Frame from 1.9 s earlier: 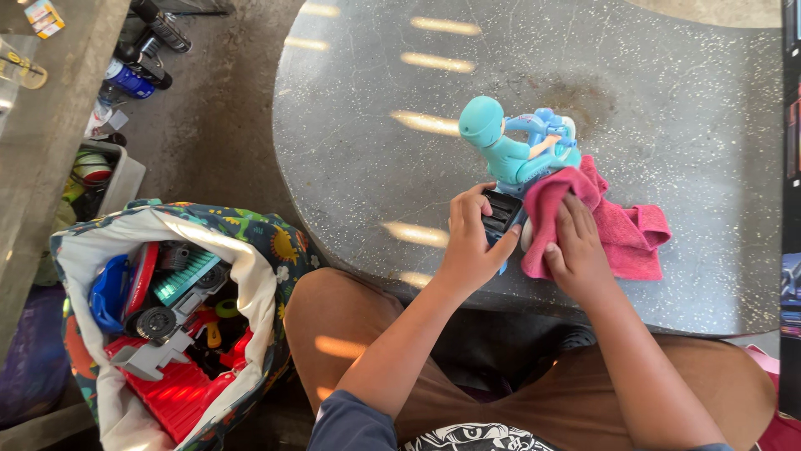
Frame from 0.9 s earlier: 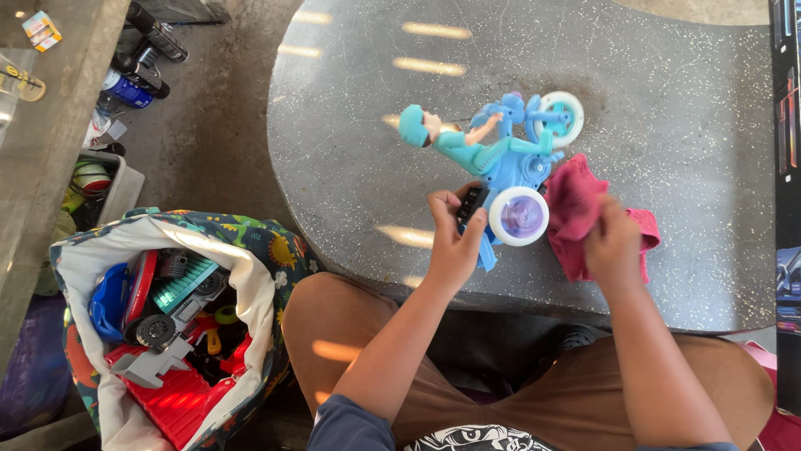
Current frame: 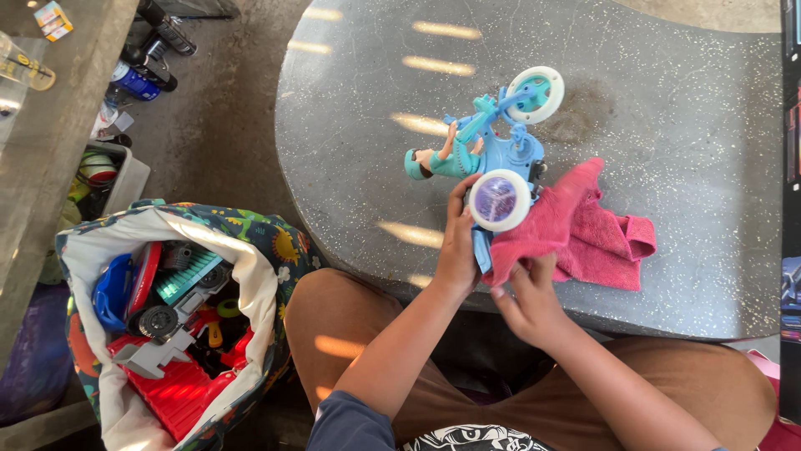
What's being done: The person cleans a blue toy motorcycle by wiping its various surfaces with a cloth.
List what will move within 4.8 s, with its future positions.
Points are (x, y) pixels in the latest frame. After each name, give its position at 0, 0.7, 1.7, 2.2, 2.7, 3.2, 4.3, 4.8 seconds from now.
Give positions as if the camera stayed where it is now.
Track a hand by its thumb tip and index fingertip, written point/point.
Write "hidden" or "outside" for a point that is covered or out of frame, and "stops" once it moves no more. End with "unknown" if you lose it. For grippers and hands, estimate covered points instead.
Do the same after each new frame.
blue toy motorcycle with rider: (501, 153) (547, 182) (553, 191) (557, 190) (556, 186) (542, 184) (547, 190) (548, 195)
pink cloth: (576, 232) (592, 228) (604, 213) (619, 210) (589, 212) (577, 219) (582, 228) (594, 230)
left hand: (471, 205)/(479, 178) (497, 222)/(514, 187) (504, 234)/(522, 204) (514, 243)/(533, 217) (518, 244)/(535, 221) (514, 239)/(530, 219) (521, 245)/(538, 230) (525, 246)/(540, 231)
right hand: (498, 287)/(504, 250) (574, 224)/(613, 170) (583, 238)/(590, 201) (598, 241)/(612, 206) (575, 224)/(584, 208) (579, 227)/(574, 204) (590, 236)/(582, 217) (577, 232)/(573, 213)

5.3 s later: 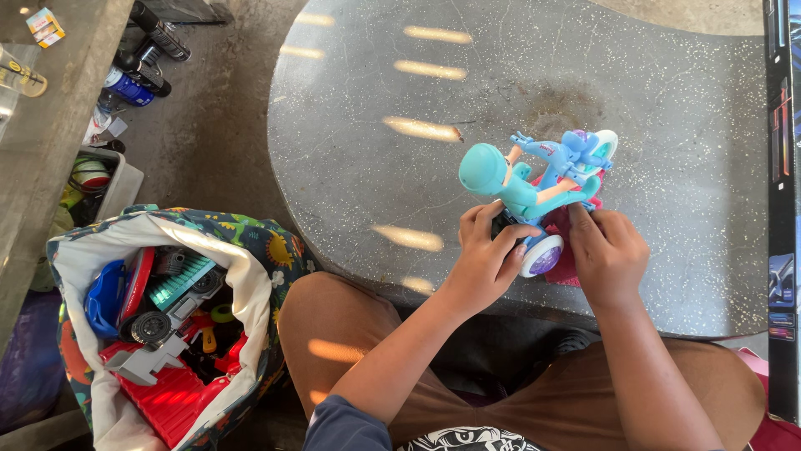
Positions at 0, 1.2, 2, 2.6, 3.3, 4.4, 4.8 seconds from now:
blue toy motorcycle with rider: (541, 194) (529, 207) (540, 209) (539, 220) (532, 230) (528, 228) (540, 235)
pink cloth: (569, 233) (628, 214) (608, 228) (592, 227) (593, 228) (589, 222) (598, 219)
left hand: (521, 249)/(537, 234) (490, 245)/(501, 236) (509, 243)/(514, 234) (570, 223)/(579, 197) (593, 218)/(599, 199) (562, 213)/(575, 193) (579, 215)/(580, 194)
right hand: (576, 224)/(572, 205) (686, 198)/(697, 178) (634, 205)/(627, 187) (610, 213)/(604, 192) (591, 213)/(581, 198) (568, 219)/(562, 204) (591, 216)/(584, 198)

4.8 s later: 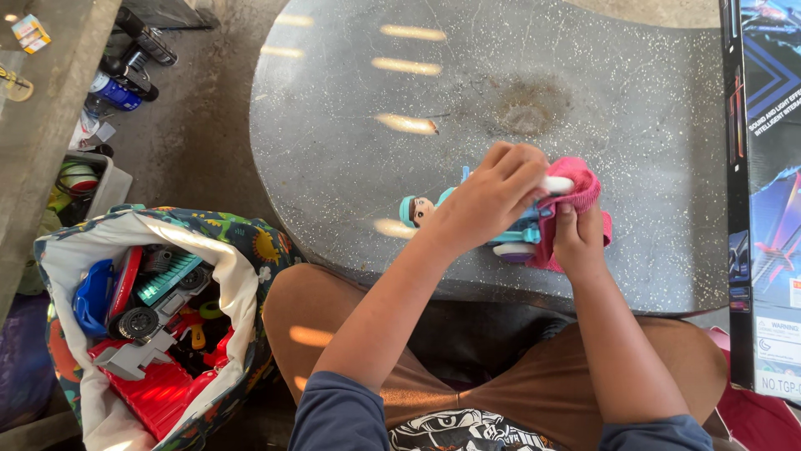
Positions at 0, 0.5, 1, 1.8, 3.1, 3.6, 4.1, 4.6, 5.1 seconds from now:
pink cloth: (569, 203) (569, 204) (567, 208) (565, 210) (568, 215) (568, 215) (568, 215) (558, 214) (619, 195)
left hand: (545, 196)/(545, 174) (532, 195)/(547, 180) (547, 203)/(556, 183) (558, 195)/(560, 174) (518, 191)/(518, 180) (517, 191)/(515, 182) (520, 189)/(518, 181) (524, 196)/(522, 183) (513, 202)/(513, 188)
right hand: (563, 201)/(557, 184) (558, 200)/(554, 183) (555, 204)/(556, 180) (553, 208)/(548, 183) (677, 222)/(682, 224) (617, 268)/(629, 270) (615, 221)/(622, 228) (570, 225)/(576, 205) (540, 226)/(548, 169)

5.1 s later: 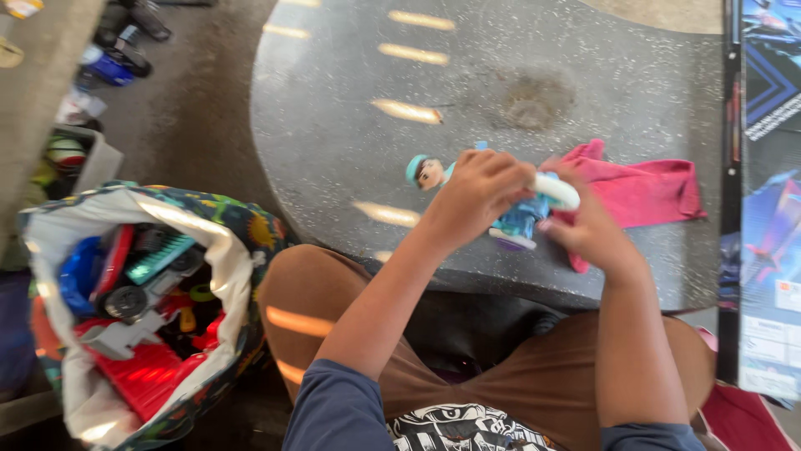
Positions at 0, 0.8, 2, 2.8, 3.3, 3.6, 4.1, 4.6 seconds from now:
blue toy motorcycle with rider: (513, 207) (518, 174) (521, 190) (525, 188) (514, 180) (532, 168) (510, 169) (491, 183)
left hand: (526, 196)/(528, 182) (440, 176)/(466, 128) (511, 207)/(517, 175) (510, 213)/(525, 175) (482, 191)/(507, 167) (451, 180)/(463, 157) (455, 173)/(458, 164) (462, 168)/(452, 173)
right hand: (549, 223)/(559, 166) (529, 216)/(573, 200) (547, 244)/(566, 189) (552, 238)/(574, 180) (518, 231)/(559, 196) (521, 226)/(578, 191) (517, 210)/(551, 189) (501, 228)/(528, 200)

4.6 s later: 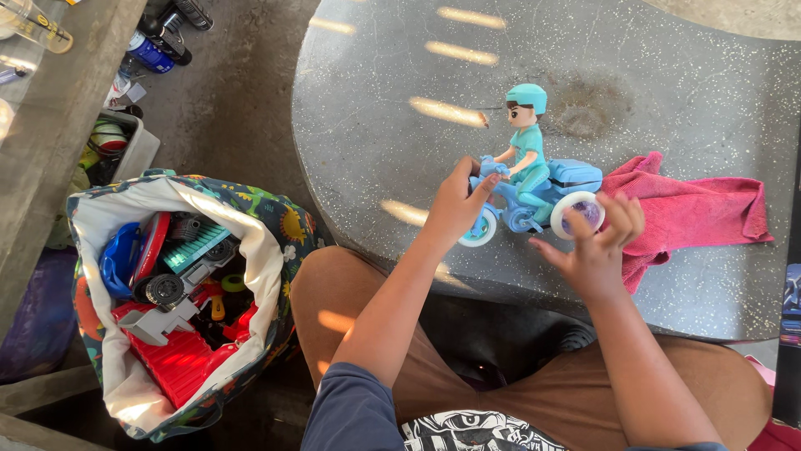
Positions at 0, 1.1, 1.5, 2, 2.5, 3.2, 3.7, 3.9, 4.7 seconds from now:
blue toy motorcycle with rider: (526, 193) (549, 194) (544, 192) (549, 186) (590, 222) (592, 227) (587, 208) (593, 213) (596, 210)
left hand: (498, 175)/(485, 180) (521, 196)/(505, 191) (515, 189)/(503, 187) (532, 204)/(515, 192) (612, 303)/(591, 260) (543, 244)/(530, 200) (537, 237)/(523, 195) (532, 229)/(524, 186) (568, 257)/(559, 191)
right hand: (532, 240)/(566, 214) (556, 231)/(566, 232) (548, 235)/(556, 234) (552, 231)/(564, 219) (539, 250)/(600, 209) (621, 282)/(614, 193) (631, 249)/(605, 199) (634, 229)/(621, 201) (637, 220)/(622, 207)

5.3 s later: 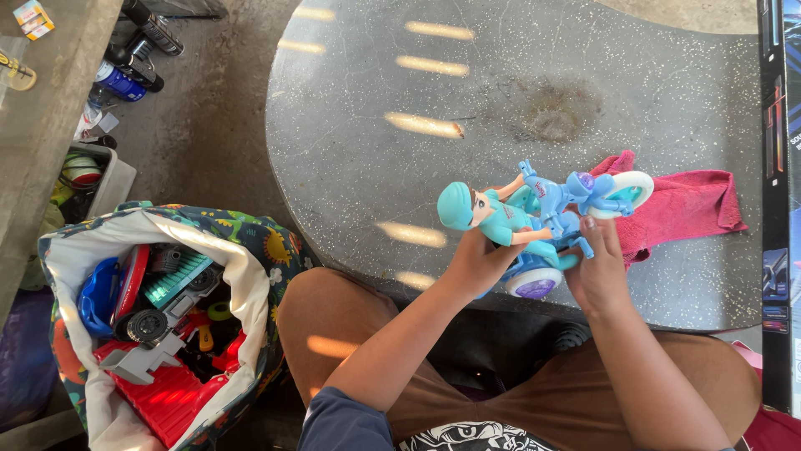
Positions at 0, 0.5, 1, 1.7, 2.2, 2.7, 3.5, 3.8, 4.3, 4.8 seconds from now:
blue toy motorcycle with rider: (546, 223) (515, 205) (516, 214) (536, 235) (570, 242) (568, 249) (568, 251) (570, 247) (568, 243) (545, 232)
left hand: (528, 238)/(530, 232) (508, 223)/(513, 215) (516, 232)/(512, 223) (544, 260)/(515, 213) (553, 278)/(538, 250) (550, 272)/(536, 232) (548, 286)/(544, 262) (557, 336)/(534, 253) (558, 329)/(536, 216) (488, 213)/(499, 183)
right hand: (588, 220)/(579, 204) (550, 243)/(560, 219) (561, 236)/(566, 228) (562, 235)/(555, 227) (601, 245)/(596, 244) (600, 241)/(602, 229) (591, 251)/(599, 238) (587, 241)/(588, 227) (581, 229)/(579, 207) (584, 223)/(576, 218)

